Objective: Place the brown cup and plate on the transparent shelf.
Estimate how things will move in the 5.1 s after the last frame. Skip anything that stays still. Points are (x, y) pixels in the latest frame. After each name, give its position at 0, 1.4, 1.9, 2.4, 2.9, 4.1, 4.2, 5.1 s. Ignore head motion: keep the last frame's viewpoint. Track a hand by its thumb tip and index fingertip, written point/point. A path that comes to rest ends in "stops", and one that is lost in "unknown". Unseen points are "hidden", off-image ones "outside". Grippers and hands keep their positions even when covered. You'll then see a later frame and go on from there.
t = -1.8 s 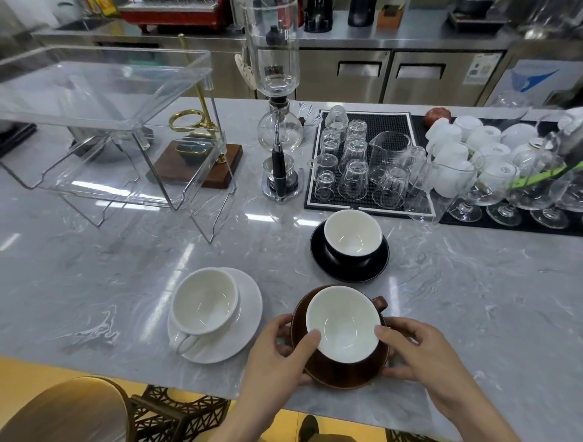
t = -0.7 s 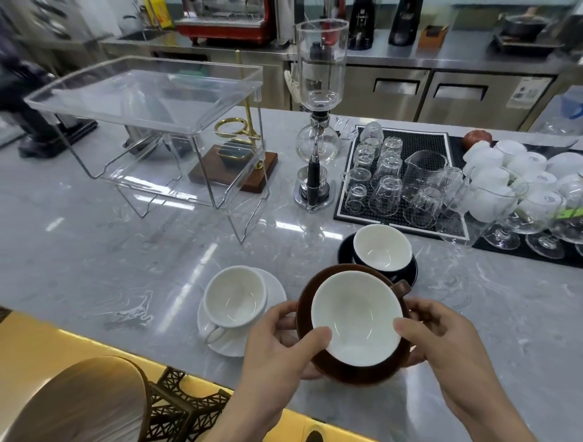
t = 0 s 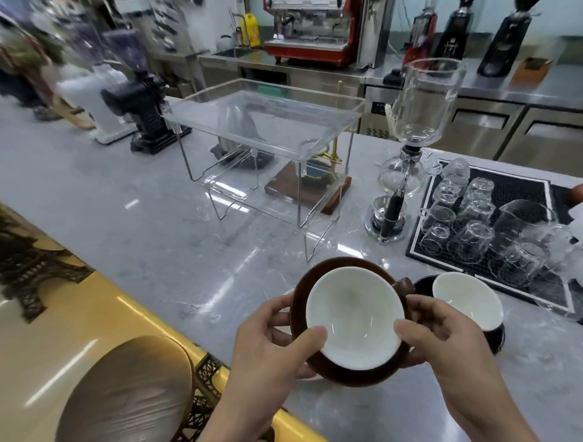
brown cup and saucer: (353, 321) (198, 120) (271, 64) (294, 83) (301, 92) (295, 90) stops
left hand: (323, 341)/(304, 299) (147, 134)/(172, 110) (245, 53)/(250, 71) (277, 71)/(272, 86) (283, 81)/(275, 96) (254, 52)/(257, 83) (245, 46)/(252, 79) (260, 202)/(269, 205)
right hand: (395, 333)/(394, 300) (221, 125)/(252, 112) (303, 42)/(309, 65) (320, 69)/(334, 77) (334, 75)/(343, 76) (330, 51)/(339, 71) (328, 49)/(332, 69) (329, 211)/(327, 207)

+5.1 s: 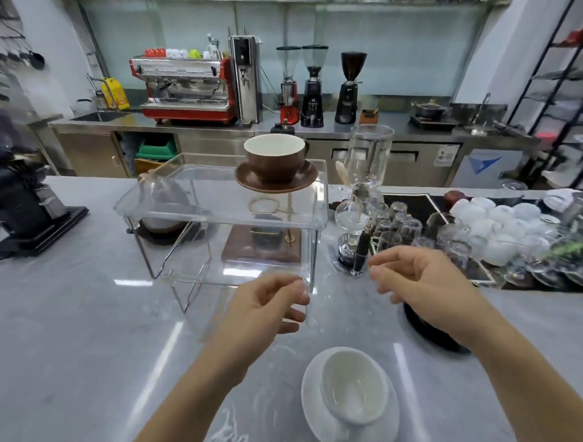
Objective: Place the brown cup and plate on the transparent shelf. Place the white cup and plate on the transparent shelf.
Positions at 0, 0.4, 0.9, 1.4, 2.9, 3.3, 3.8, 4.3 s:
white cup and saucer: (352, 394) (352, 394) (352, 394) (352, 400) (309, 329) (282, 309) (228, 298) (210, 301)
left hand: (297, 284)/(305, 284) (315, 362)/(300, 349) (332, 388)/(303, 358) (334, 398)/(323, 395) (283, 369)/(270, 311) (254, 360)/(236, 293) (200, 354)/(181, 284) (193, 318)/(187, 300)
right hand: (371, 272)/(367, 269) (376, 369)/(378, 353) (378, 388)/(387, 374) (374, 402)/(376, 408) (338, 352)/(350, 314) (311, 333)/(330, 284) (273, 325)/(277, 274) (234, 305)/(241, 285)

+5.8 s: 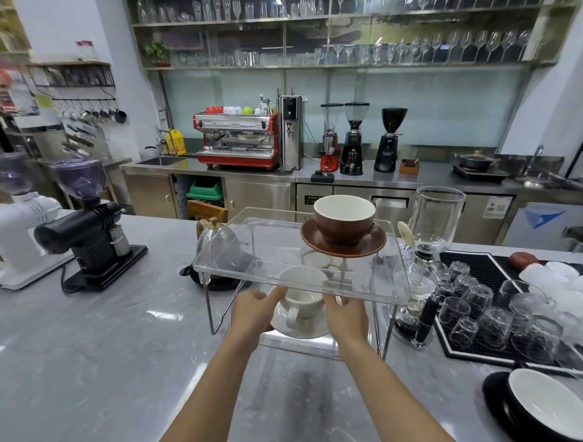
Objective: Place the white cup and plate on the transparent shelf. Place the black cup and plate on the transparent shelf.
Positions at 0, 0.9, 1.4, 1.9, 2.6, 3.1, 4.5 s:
black cup and saucer: (539, 408) (539, 408) (539, 408) (539, 408) (539, 408) (539, 408) (556, 410)
left hand: (287, 288)/(277, 309) (252, 320)/(265, 326) (273, 395)/(306, 403) (360, 435)/outside (483, 415)/(490, 422) (490, 394)/(496, 401) (512, 379)/(508, 374)
right hand: (326, 280)/(339, 277) (352, 302)/(337, 298) (408, 401)/(368, 400) outside outside outside outside/(579, 396)

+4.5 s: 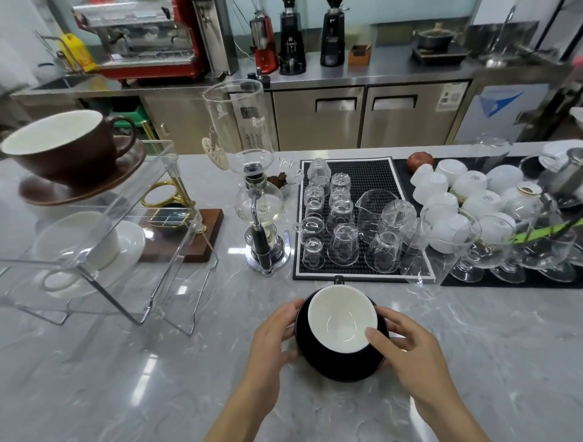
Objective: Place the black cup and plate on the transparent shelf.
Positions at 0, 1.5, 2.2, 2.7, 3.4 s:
black cup and saucer: (342, 328) outside outside outside outside
left hand: (292, 308)/(307, 299) outside outside outside outside
right hand: (366, 334)/(370, 311) outside outside outside outside

